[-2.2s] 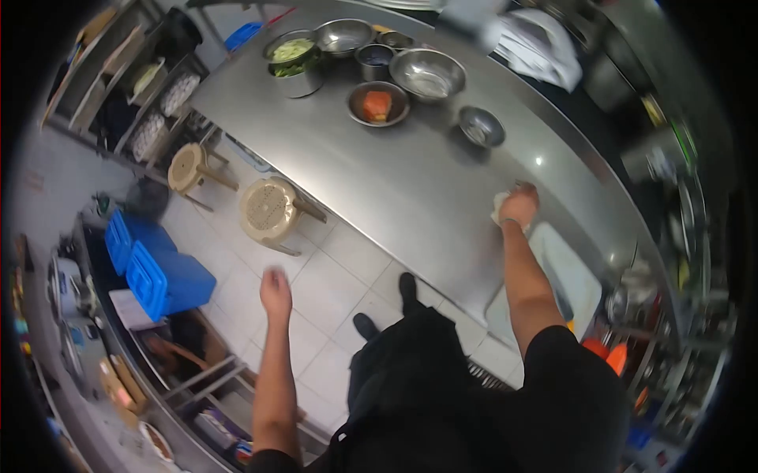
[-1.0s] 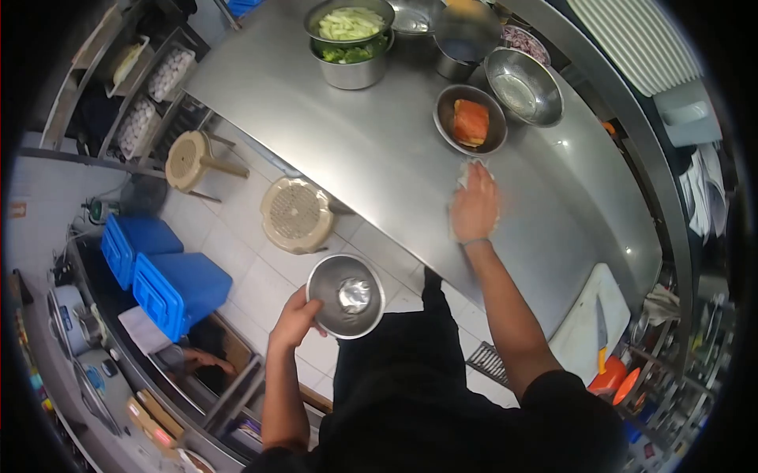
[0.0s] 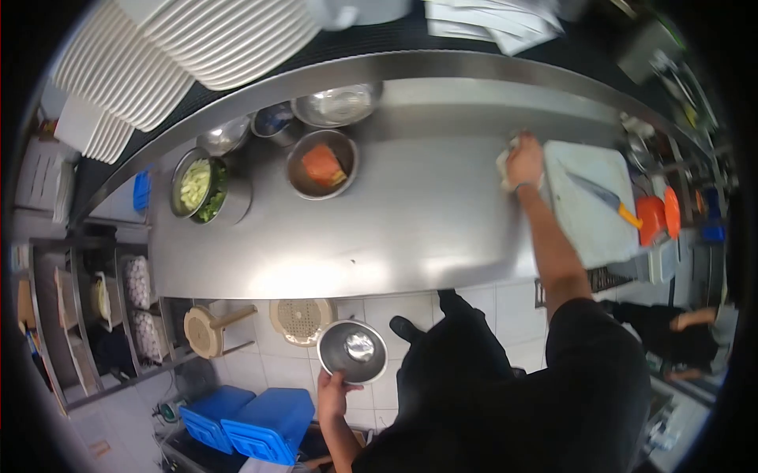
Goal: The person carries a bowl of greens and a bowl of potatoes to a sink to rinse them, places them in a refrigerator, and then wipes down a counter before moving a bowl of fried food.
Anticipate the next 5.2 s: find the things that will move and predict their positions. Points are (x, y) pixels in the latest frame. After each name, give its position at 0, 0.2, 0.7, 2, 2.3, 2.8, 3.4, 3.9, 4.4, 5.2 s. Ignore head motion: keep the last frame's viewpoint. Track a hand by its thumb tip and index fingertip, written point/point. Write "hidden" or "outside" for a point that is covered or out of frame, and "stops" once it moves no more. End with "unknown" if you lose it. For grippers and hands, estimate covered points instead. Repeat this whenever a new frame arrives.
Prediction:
off-white wiping cloth: (509, 166) (452, 108) (504, 211) (503, 241) (506, 242) (506, 242) (506, 242) (506, 242) (399, 261) (260, 261)
small steel bowl: (353, 351) (359, 359) (329, 389) (334, 375) (404, 356) (501, 280) (475, 204) (465, 196) stops
stacked steel pot and bowl of green vegetables: (208, 187) (208, 187) (208, 187) (208, 187) (208, 187) (208, 187) (208, 187) (216, 185) (227, 170) (230, 171)
left hand: (342, 370)/(343, 357) (353, 380)/(353, 369) (328, 406)/(328, 396) (321, 400)/(319, 384) (390, 381)/(387, 365) (428, 336)/(424, 328) (196, 227)/(195, 229) (206, 213)/(200, 209) (221, 207)/(218, 207) (394, 405)/(401, 408)
right hand: (518, 146)/(525, 130) (446, 93)/(445, 84) (501, 202)/(504, 180) (508, 240)/(510, 218) (478, 326)/(470, 302) (531, 290)/(523, 281) (499, 233)/(496, 234) (502, 233)/(520, 212) (397, 274)/(394, 244) (256, 265)/(246, 244)

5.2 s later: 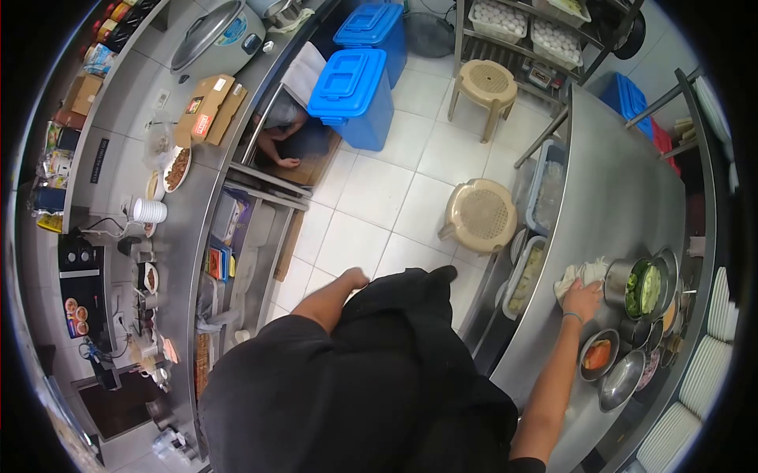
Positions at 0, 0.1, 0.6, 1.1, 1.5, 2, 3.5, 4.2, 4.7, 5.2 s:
off-white wiping cloth: (580, 278) (581, 279) (603, 204) (608, 219) (656, 261) (668, 219) (422, 358) (546, 349) (553, 362) (553, 362)
left hand: (368, 281)/(359, 282) (358, 287)/(350, 288) (408, 176)/(403, 173) (601, 86)/(600, 75) (606, 100)/(610, 88) (604, 98)/(612, 87) (450, 116)/(454, 111) (530, 223)/(523, 221) (430, 240)/(434, 226) (459, 352)/(464, 340)
right hand: (583, 280)/(600, 282) (579, 272)/(600, 264) (604, 182)/(618, 185) (621, 200)/(635, 210) (665, 232)/(669, 245) (675, 198)/(678, 200) (433, 366)/(430, 366) (483, 393)/(491, 376) (292, 307)/(292, 309) (381, 374)/(379, 367)

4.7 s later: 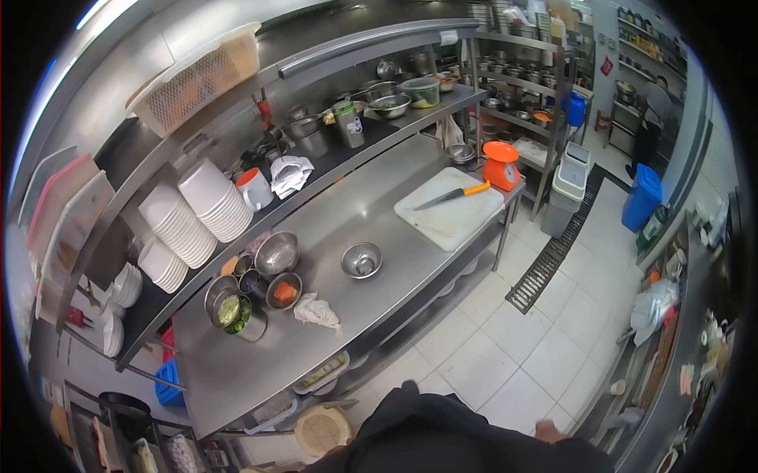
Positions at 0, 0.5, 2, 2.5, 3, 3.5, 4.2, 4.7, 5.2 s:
left hand: (364, 444)/(358, 450) (391, 351)/(386, 356) (452, 347)/(446, 353) (436, 339)/(431, 344) (434, 339)/(430, 349) (405, 331)/(417, 338) (376, 299)/(385, 317) (375, 302)/(396, 315) (374, 305)/(394, 313)
right hand: (532, 432)/(535, 429) (470, 353)/(472, 358) (452, 89)/(454, 86) (458, 88)/(460, 84) stops

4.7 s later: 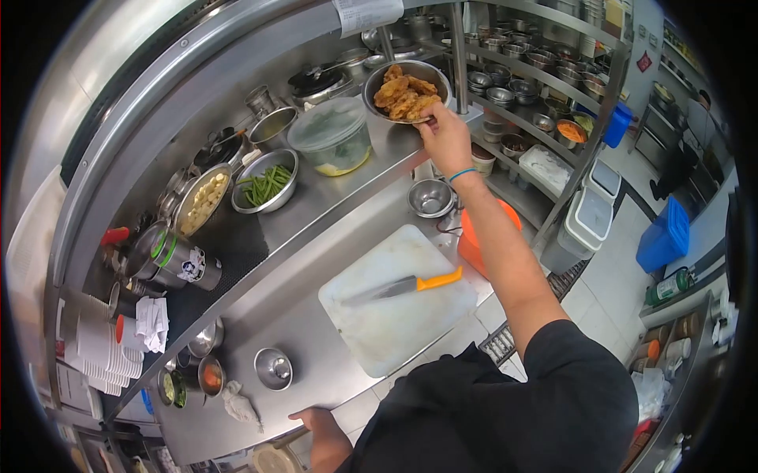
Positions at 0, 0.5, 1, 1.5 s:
steel bowl of fried food: (406, 92) (404, 93) (389, 97) (388, 98)
right hand: (420, 124)/(427, 117) (419, 124)/(426, 116) (412, 119)/(413, 104) (423, 153)/(433, 126)

